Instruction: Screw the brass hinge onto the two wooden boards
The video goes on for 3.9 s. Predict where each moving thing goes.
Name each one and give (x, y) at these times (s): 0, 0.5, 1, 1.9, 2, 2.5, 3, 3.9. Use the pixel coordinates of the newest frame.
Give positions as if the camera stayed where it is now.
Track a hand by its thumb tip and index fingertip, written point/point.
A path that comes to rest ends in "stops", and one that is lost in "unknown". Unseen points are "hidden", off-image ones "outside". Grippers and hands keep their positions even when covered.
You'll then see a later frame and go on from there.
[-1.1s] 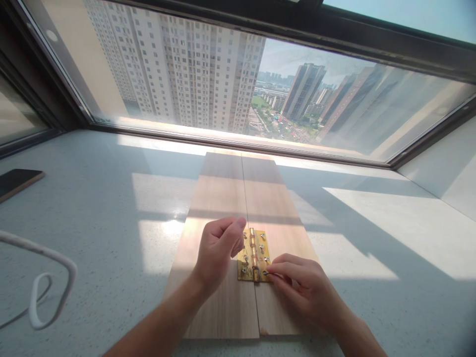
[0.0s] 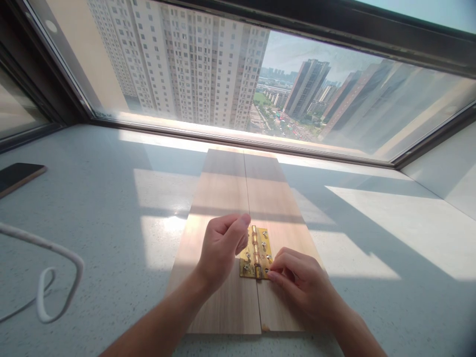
black-handled screwdriver: hidden hidden hidden (279, 265) (297, 290) (300, 245) (304, 259) (295, 272)
left hand: (252, 214)/(231, 246) (252, 214)/(231, 245) (256, 218)/(234, 249) (286, 273)/(293, 272) (313, 301)/(317, 285) (206, 194)/(206, 191) (201, 194)/(203, 193) (211, 204)/(214, 208)
right hand: (270, 272)/(274, 279) (273, 273)/(267, 274) (273, 274)/(264, 268) (274, 280)/(280, 284) (282, 278)/(285, 292) (287, 238)/(286, 241) (307, 243)/(298, 252) (279, 270)/(290, 274)

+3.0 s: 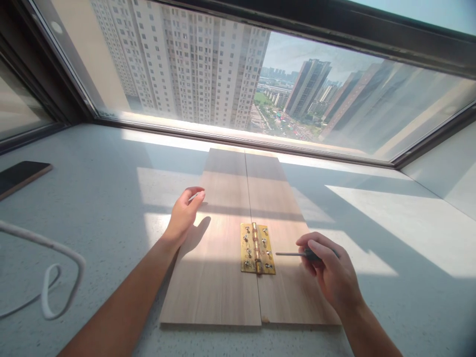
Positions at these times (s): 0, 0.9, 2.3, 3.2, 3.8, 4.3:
black-handled screwdriver: (303, 255) (294, 266) (292, 272) (281, 266) (285, 258) (279, 263)
left hand: (203, 192)/(205, 191) (213, 202)/(216, 206) (212, 202)/(215, 208) stops
right hand: (306, 239)/(298, 248) (279, 264)/(290, 268) (288, 268)/(302, 279) (294, 270)/(293, 278) (284, 255)/(293, 268) (286, 261)/(288, 269)

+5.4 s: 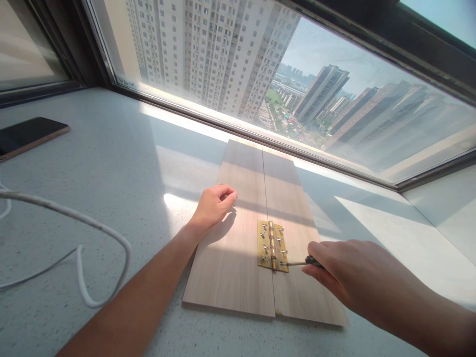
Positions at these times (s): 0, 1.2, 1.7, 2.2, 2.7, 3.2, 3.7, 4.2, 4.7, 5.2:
black-handled screwdriver: (306, 262) (306, 266) (306, 268) (307, 264) (309, 269) (311, 258) (310, 260) (308, 263) (314, 267) (320, 271)
left hand: (235, 195)/(236, 202) (236, 194)/(236, 202) (235, 194)/(236, 202) (237, 195)/(238, 201) (268, 224)/(273, 219) (321, 289)/(329, 246) (320, 272)/(333, 259) (324, 272)/(318, 275) (355, 267)/(345, 280) (335, 267)/(322, 296)
right hand: (310, 265)/(327, 277) (316, 269)/(323, 280) (313, 273)/(312, 269) (301, 263)/(322, 272) (313, 273)/(323, 277) (303, 256)/(312, 265) (333, 262)/(313, 243) (338, 236)/(327, 243) (346, 240)/(334, 249) (344, 243)/(333, 252)

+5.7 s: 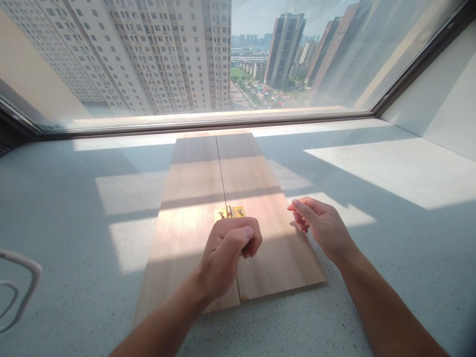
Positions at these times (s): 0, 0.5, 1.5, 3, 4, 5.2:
black-handled screwdriver: (242, 251) (253, 257) hidden (260, 244) (249, 248) (246, 247)
left hand: (253, 233)/(247, 256) (276, 237)/(266, 268) (268, 206)/(265, 249) (255, 213)/(257, 259) (148, 217)/(170, 208) (156, 215)/(166, 211)
right hand: (293, 200)/(290, 212) (293, 201)/(292, 214) (290, 203)/(291, 216) (281, 224)/(278, 222) (263, 250)/(265, 258) (267, 253)/(262, 260)

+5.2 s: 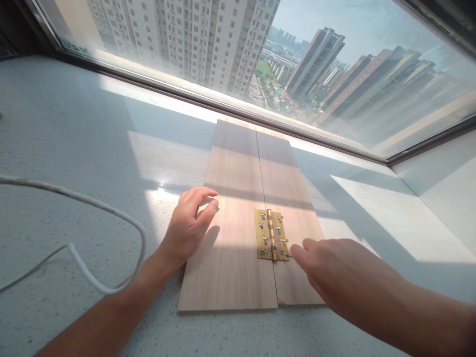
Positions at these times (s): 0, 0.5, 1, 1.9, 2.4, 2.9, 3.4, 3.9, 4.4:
black-handled screwdriver: (295, 258) (302, 254) (294, 255) (309, 264) (319, 269) (312, 267) (306, 266) (304, 257) (294, 259)
right hand: (321, 272)/(316, 277) (311, 256)/(311, 264) (310, 258)/(306, 269) (312, 273)/(307, 287) (318, 265)/(301, 272) unknown

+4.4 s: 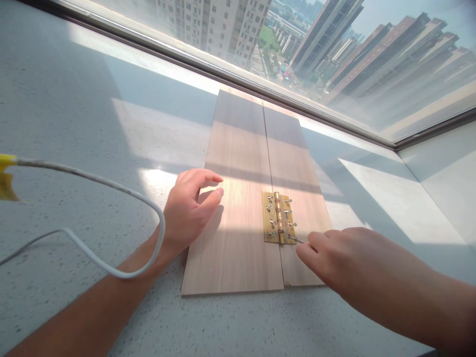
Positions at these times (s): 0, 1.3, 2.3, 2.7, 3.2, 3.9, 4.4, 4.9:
black-handled screwdriver: (304, 243) (305, 244) (316, 243) (305, 241) (312, 234) (299, 240) (313, 236) (313, 240)
left hand: (218, 188)/(221, 184) (218, 191)/(222, 186) (228, 197)/(227, 186) (228, 197)/(228, 185) (225, 196)/(227, 187) (219, 190)/(223, 186) (217, 190)/(223, 187) (236, 212)/(237, 207)
right hand: (328, 259)/(325, 274) (327, 257)/(325, 267) (318, 243)/(326, 257) (336, 256)/(330, 269) (317, 236)/(312, 244) (331, 256)/(318, 266) (316, 239)/(325, 252) (329, 244)/(331, 260)

